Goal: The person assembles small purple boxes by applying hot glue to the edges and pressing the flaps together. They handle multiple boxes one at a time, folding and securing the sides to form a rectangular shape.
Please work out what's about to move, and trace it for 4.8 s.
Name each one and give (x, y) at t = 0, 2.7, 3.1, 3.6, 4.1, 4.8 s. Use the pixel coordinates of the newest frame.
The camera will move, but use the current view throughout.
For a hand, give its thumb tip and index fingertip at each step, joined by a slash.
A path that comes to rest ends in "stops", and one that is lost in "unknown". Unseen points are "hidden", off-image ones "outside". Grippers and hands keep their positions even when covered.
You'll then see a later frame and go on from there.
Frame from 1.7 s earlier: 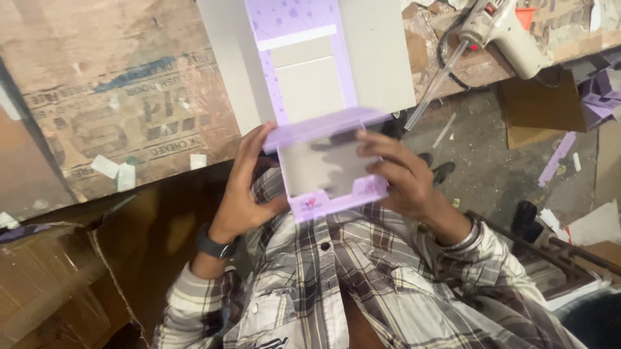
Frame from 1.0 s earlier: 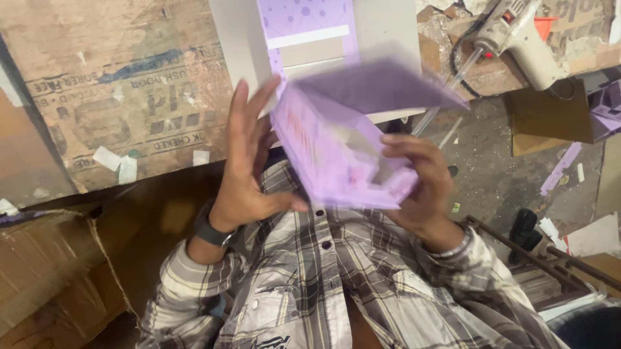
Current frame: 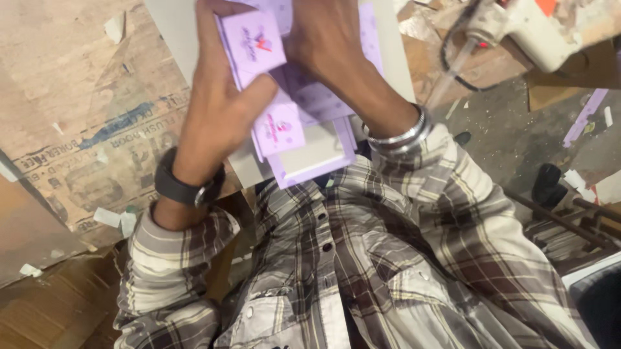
notched purple box tray: hidden outside outside outside outside (317, 195)
hot glue gun: (514, 24) (514, 24) (514, 24) (514, 24) (514, 24) outside
left hand: (266, 74)/outside (81, 95)/(28, 62) outside (26, 96)/outside (159, 210)/outside (286, 161)/(252, 124)
right hand: (289, 69)/outside outside (458, 123)/(467, 118) (448, 114)/(454, 107) (298, 215)/(286, 158) (466, 68)/outside

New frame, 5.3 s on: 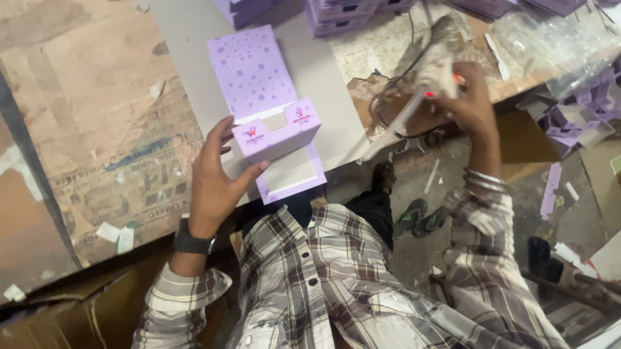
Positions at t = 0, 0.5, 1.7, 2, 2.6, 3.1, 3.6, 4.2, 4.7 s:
notched purple box tray: (278, 132) (275, 119) (276, 119) (267, 115) (256, 112) (270, 114) (288, 165) (295, 144) (236, 149)
hot glue gun: (439, 70) (470, 98) (458, 108) (457, 118) (419, 166) (433, 127) (472, 119) (479, 116) (441, 130)
left hand: (268, 162)/(232, 115) (269, 156)/(247, 117) (271, 161)/(262, 147) (265, 139)/(242, 114) (240, 128)/(214, 105) (268, 158)/(285, 84) (258, 196)/(249, 197) (271, 173)/(269, 156) (257, 149)/(247, 76)
right hand: (434, 97)/(447, 69) (467, 115)/(454, 111) (447, 128)/(449, 111) (442, 152)/(440, 119) (415, 193)/(390, 170) (430, 161)/(427, 136) (461, 141)/(457, 117) (466, 145)/(451, 116) (434, 157)/(428, 135)

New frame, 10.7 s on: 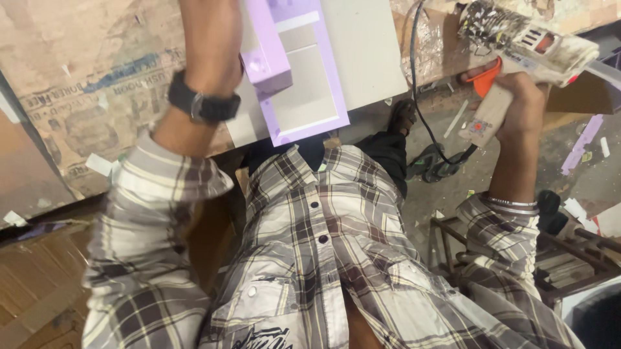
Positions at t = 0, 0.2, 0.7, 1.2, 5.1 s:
notched purple box tray: (264, 44) (261, 38) (312, 59) (322, 74) (302, 38)
hot glue gun: (524, 48) (527, 57) (506, 128) (402, 172) (502, 45)
left hand: outside (227, 33)/outside (309, 95)/(280, 65) (302, 109)/(289, 78) (267, 64)/(255, 37)
right hand: (507, 77)/(486, 59) (511, 78)/(491, 63) (498, 168)/(501, 110) (409, 206)/(395, 164) unknown

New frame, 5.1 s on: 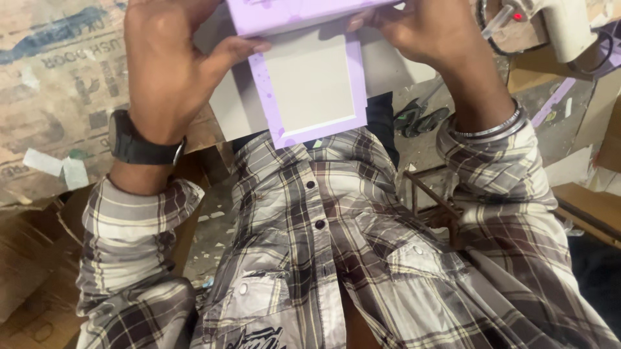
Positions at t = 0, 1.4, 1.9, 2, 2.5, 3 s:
notched purple box tray: (306, 14) (288, 34) (308, 24) (311, 10) (297, 10) (293, 7)
left hand: (255, 48)/(237, 6) (265, 52)/(250, 19) (276, 64)/(255, 27) (276, 67)/(253, 26) (266, 66)/(243, 12) (266, 64)/(242, 8)

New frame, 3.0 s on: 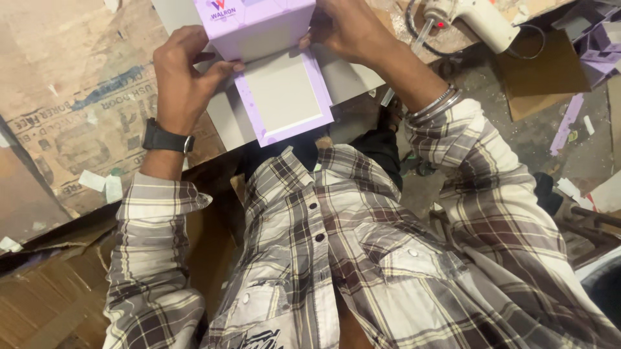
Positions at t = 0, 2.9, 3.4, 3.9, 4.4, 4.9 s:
notched purple box tray: (260, 24) hidden hidden (292, 64) (295, 83) (263, 39)
purple dotted box cover: (279, 85) hidden hidden (235, 40) (247, 47) (273, 65)
hot glue gun: (468, 15) (398, 80) (371, 92) (410, 59) (463, 14) (463, 14)
right hand: (304, 41)/(302, 18) (398, 117)/(397, 117) (379, 131)/(379, 128) (411, 42)/(417, 45) (335, 66)/(334, 59) (304, 73)/(309, 14)

